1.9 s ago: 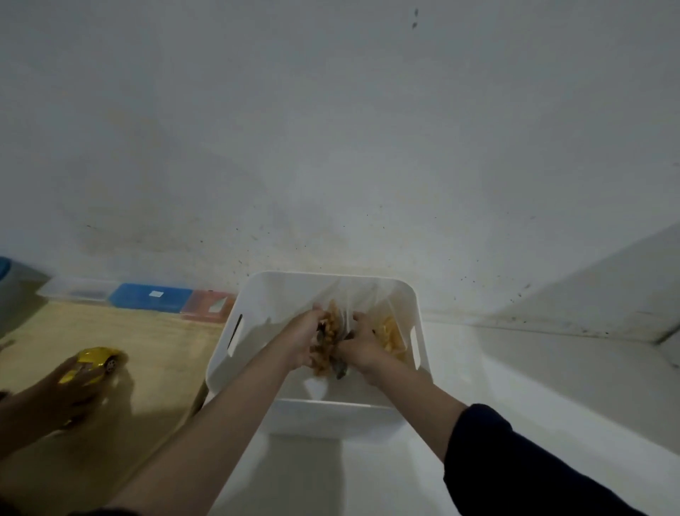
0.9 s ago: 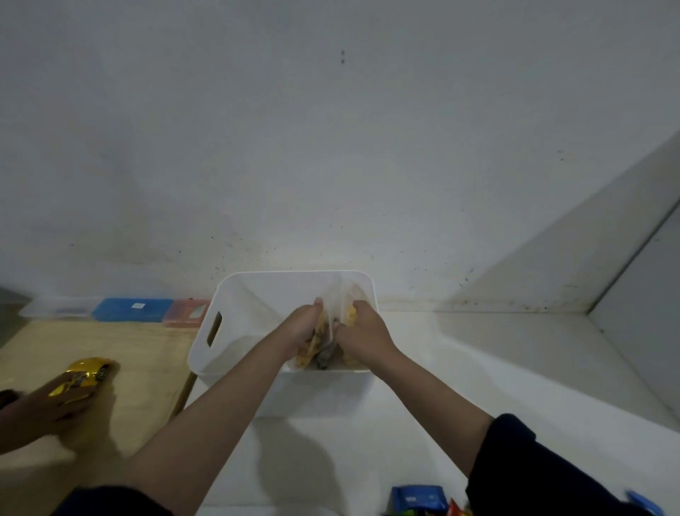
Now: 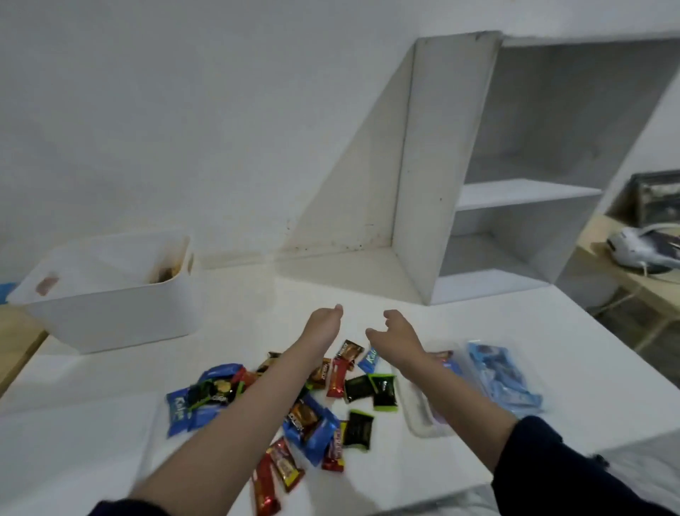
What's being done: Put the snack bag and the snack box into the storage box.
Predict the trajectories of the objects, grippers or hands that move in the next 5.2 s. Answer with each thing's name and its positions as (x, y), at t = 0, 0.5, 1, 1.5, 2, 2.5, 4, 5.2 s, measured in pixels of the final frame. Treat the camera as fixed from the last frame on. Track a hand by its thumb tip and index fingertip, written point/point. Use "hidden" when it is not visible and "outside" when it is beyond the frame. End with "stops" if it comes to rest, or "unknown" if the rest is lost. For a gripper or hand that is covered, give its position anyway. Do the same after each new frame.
clear box of light blue snacks: (503, 376) (509, 377) (512, 376) (457, 373) (448, 369) (344, 273) (99, 293) (95, 291)
clear box of blue and red snacks: (433, 392) (448, 385) (448, 384) (450, 414) (455, 415) (346, 316) hidden hidden
left hand: (338, 304)/(339, 316) (445, 401)/(417, 397) (437, 421)/(431, 409) (424, 406)/(431, 407) (443, 391)/(431, 396) (331, 284)/(324, 294) (85, 302)/(82, 305) (212, 339)/(198, 327)
right hand: (367, 328)/(384, 309) (528, 387)/(541, 386) (549, 388)/(545, 395) (494, 382)/(491, 387) (471, 380)/(471, 397) (361, 286)/(372, 295) (99, 305)/(101, 309) (228, 328)/(247, 328)

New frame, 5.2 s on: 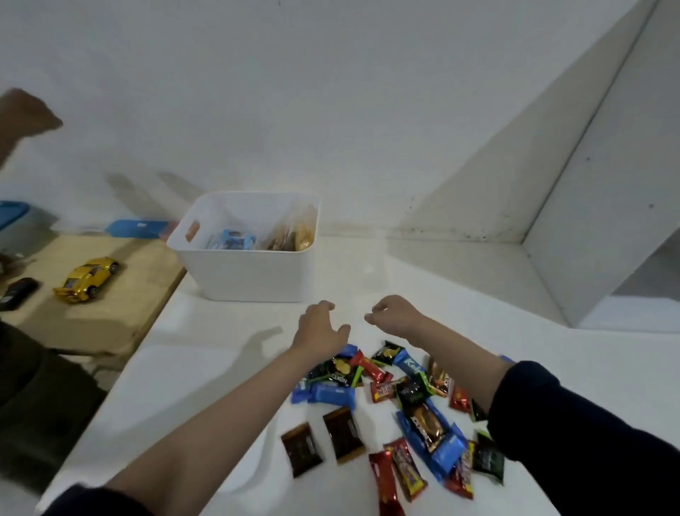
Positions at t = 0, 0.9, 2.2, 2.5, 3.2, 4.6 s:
bunch of brown and red snack packets: (343, 445) (350, 422) (255, 212) (260, 204) hidden hidden
bunch of blue and brown snack packets: (430, 436) (430, 416) (309, 219) (286, 213) hidden hidden
bunch of blue and black snack packets: (329, 379) (329, 379) (329, 379) (329, 379) (329, 379) (358, 367)
bunch of blue, brown and red snack packets: (457, 392) (457, 392) (457, 392) (457, 392) (457, 392) (466, 377)
left hand: (349, 324)/(331, 305) (382, 421)/(363, 403) (243, 209)/(242, 222) (249, 205)/(254, 213) (261, 237)/(264, 232) (380, 388)/(368, 364)
right hand: (366, 316)/(379, 317) (426, 439)/(431, 409) (308, 216)/(309, 220) (282, 205)/(286, 214) (303, 214)/(303, 222) (432, 385)/(453, 371)

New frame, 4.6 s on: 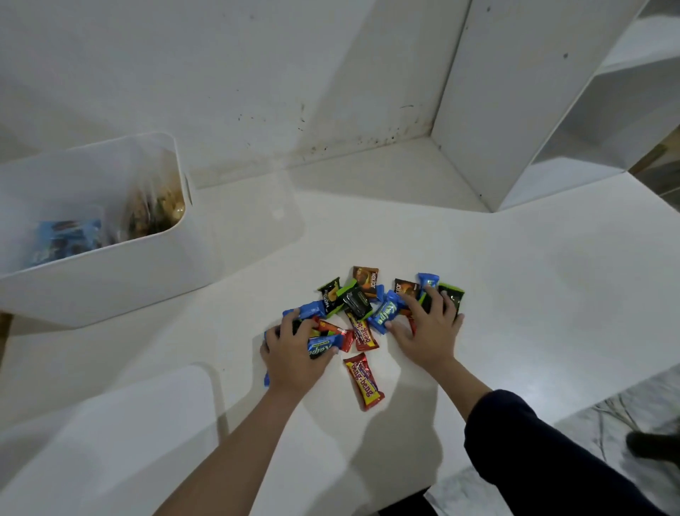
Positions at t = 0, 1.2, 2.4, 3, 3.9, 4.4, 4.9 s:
bunch of blue and black snack packets: (305, 335) (305, 336) (36, 178) (103, 206) (130, 240) stops
bunch of blue, brown and red snack packets: (416, 301) (398, 303) (140, 132) (144, 187) (159, 231) stops
bunch of red, green and brown snack packets: (354, 304) (354, 304) (354, 304) (354, 304) (354, 304) (354, 304) (340, 279)
left hand: (336, 349)/(315, 329) (317, 345)/(306, 330) (63, 171)/(23, 171) (133, 218)/(123, 215) (204, 304)/(174, 286) (304, 337)/(251, 311) (298, 338)/(258, 301)
right hand: (387, 323)/(402, 300) (386, 317)/(397, 300) (109, 143)/(118, 120) (112, 196)/(103, 159) (261, 274)/(274, 247) (331, 363)/(374, 315) (312, 310)/(330, 274)

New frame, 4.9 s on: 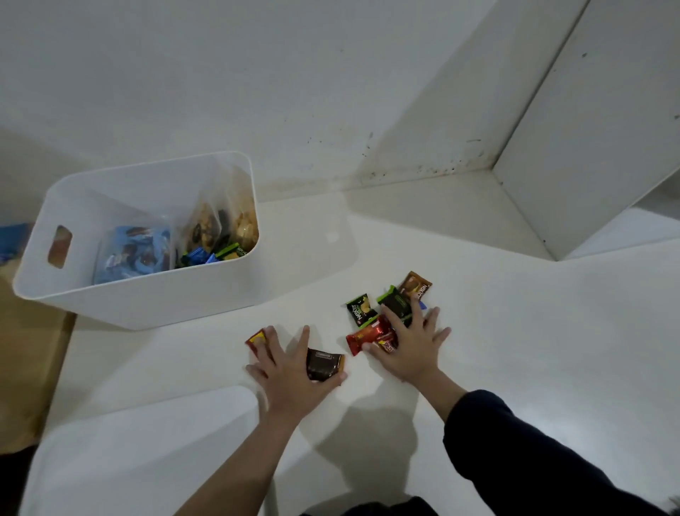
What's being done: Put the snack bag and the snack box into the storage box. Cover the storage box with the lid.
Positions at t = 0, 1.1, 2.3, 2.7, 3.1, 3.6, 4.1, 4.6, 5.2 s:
white storage box lid: (138, 457) (138, 457) (138, 457) (138, 457) (138, 457) (159, 513) (182, 489) (187, 349) (148, 248)
dark brown and red-yellow snack packets: (318, 363) (344, 326) (193, 254) hidden hidden hidden hidden hidden hidden
bunch of red, green and brown snack packets: (391, 314) (393, 318) (205, 211) (214, 230) (178, 253) (178, 253) (178, 253) hidden hidden
left hand: (347, 374)/(308, 327) (357, 339)/(345, 316) (191, 223)/(187, 236) (158, 231)/(164, 230) (173, 314)/(157, 291) (103, 498)/(57, 502) outside (49, 383)/(34, 384) (34, 259)/(13, 263)
right hand: (363, 345)/(381, 307) (376, 343)/(388, 331) (173, 187)/(204, 198) (175, 179)/(208, 197) (227, 241)/(216, 244) (243, 439)/(267, 420) (252, 434)/(283, 416) (267, 316)/(301, 300) (223, 220)/(247, 197)

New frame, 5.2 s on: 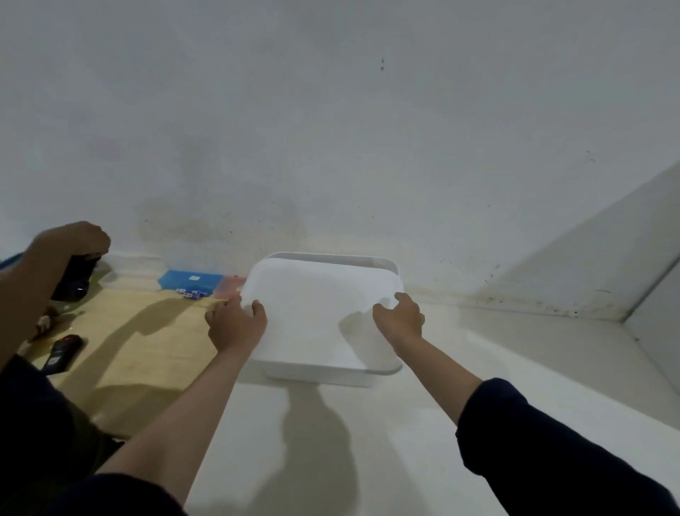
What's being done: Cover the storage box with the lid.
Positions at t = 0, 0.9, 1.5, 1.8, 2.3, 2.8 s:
white storage box lid: (321, 314) (324, 290) stops
left hand: (254, 302)/(237, 301) (277, 282)/(256, 284) (293, 292)/(260, 273) (295, 293)/(262, 271) (311, 308)/(296, 265) (313, 311)/(299, 264)
right hand: (381, 307)/(397, 294) (377, 288)/(386, 287) (374, 299)/(390, 299) (375, 300)/(391, 296) (342, 294)/(374, 268) (338, 291)/(374, 268)

